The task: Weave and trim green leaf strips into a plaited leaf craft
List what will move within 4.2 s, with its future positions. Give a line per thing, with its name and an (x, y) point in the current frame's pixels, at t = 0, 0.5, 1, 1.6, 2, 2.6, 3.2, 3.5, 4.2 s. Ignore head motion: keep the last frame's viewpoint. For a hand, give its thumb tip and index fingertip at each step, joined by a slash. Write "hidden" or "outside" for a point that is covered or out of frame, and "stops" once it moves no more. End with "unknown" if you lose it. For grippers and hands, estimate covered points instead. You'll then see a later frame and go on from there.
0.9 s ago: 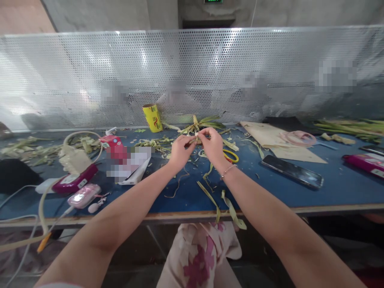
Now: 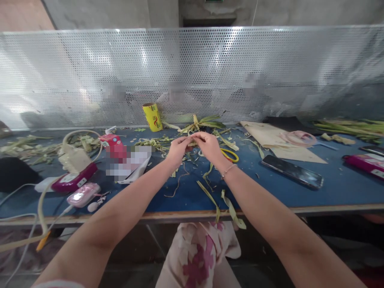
right hand: (195, 138)/(190, 138) (194, 139)/(190, 135) (194, 137)/(191, 137) (194, 137)/(191, 137) (195, 135)/(194, 137) (193, 135)/(191, 136) (191, 138)/(192, 140) (191, 142)/(190, 142) (191, 147)/(189, 147)

